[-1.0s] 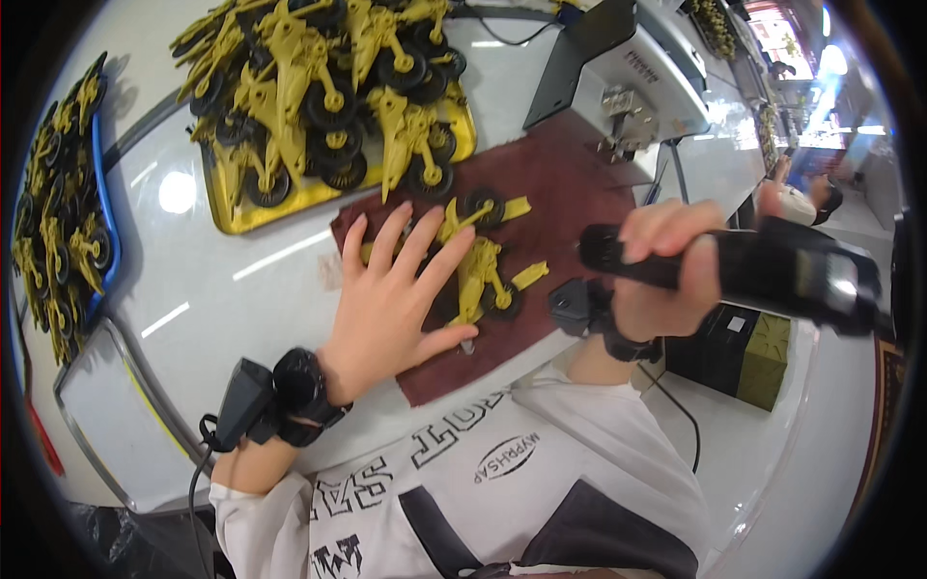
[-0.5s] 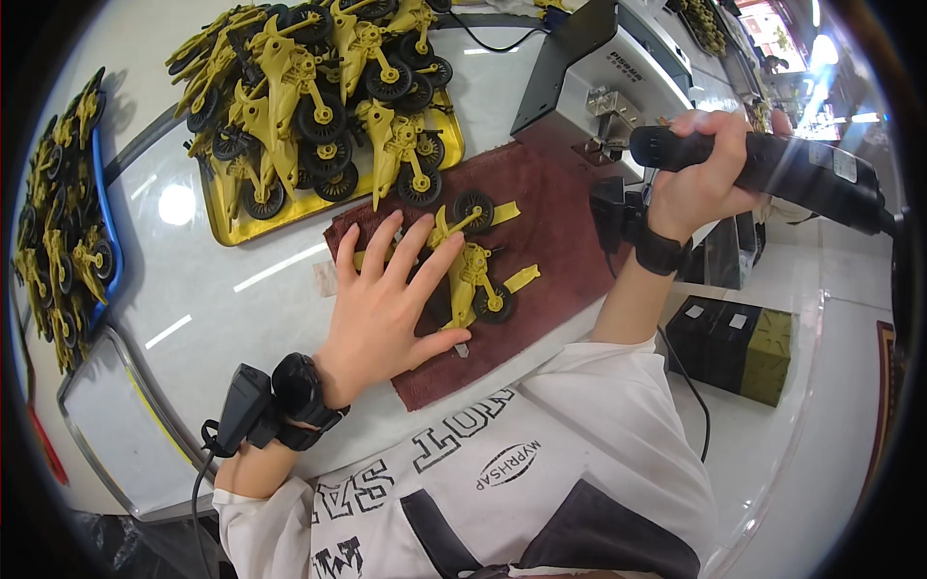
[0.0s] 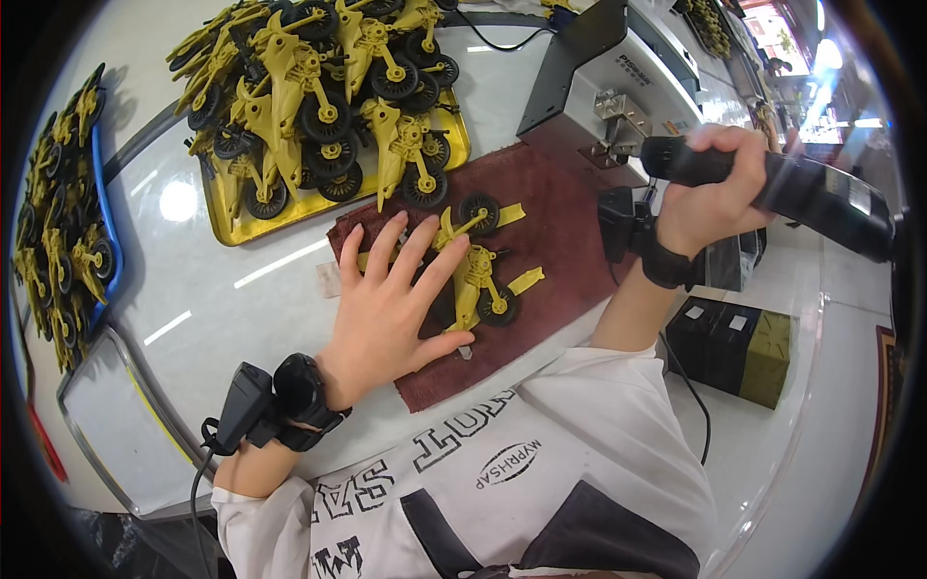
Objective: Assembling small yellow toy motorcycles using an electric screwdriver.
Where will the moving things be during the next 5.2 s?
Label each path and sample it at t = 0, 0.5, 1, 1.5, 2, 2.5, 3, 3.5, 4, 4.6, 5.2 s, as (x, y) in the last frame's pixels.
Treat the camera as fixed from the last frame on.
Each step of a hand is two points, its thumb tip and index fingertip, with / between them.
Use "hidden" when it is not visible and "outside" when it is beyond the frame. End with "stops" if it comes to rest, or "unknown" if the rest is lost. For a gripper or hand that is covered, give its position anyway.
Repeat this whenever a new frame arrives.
black electric screwdriver: (765, 179) (725, 214) (617, 387) (619, 366) (639, 350) (645, 335) (641, 323) (639, 323) (614, 386) (586, 411) (687, 275)
right hand: (750, 133)/(785, 120) (701, 189)/(733, 131) (546, 408)/(619, 302) (570, 399)/(672, 269) (656, 393)/(733, 244) (689, 359)/(719, 249) (696, 337)/(708, 244) (694, 340)/(704, 246) (564, 411)/(655, 296) (502, 399)/(586, 329) (677, 272)/(686, 221)

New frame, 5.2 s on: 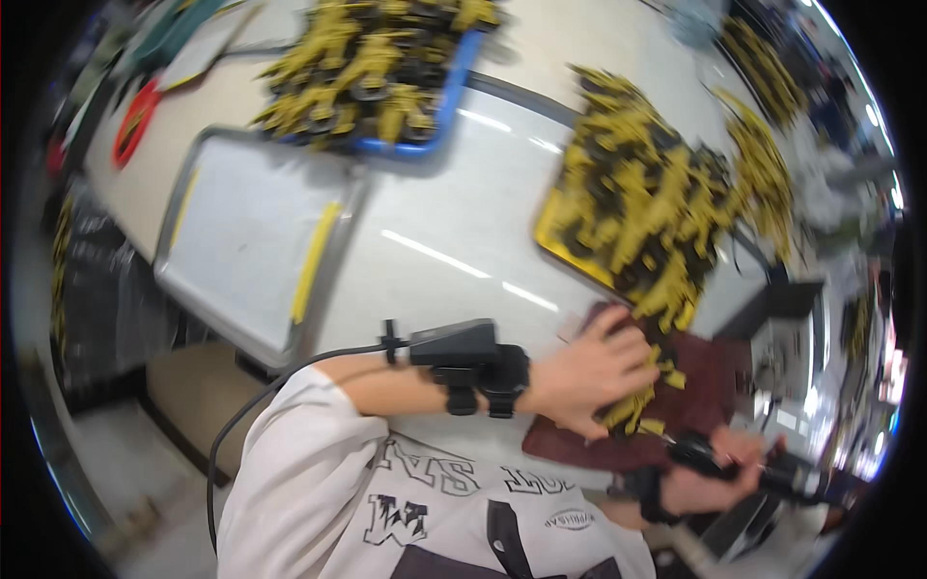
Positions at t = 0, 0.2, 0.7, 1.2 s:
black electric screwdriver: (750, 466) (775, 463) (755, 453) (757, 447)
yellow toy motorcycle: (640, 388) (601, 372) (236, 180) (236, 180)
left hand: (599, 430)/(655, 372) (562, 434)/(615, 346) (300, 164)/(244, 88) (629, 217)/(690, 185)
right hand: (748, 460)/(769, 436) (796, 454)/(806, 429) (772, 446)/(785, 421) (760, 442)/(778, 408)

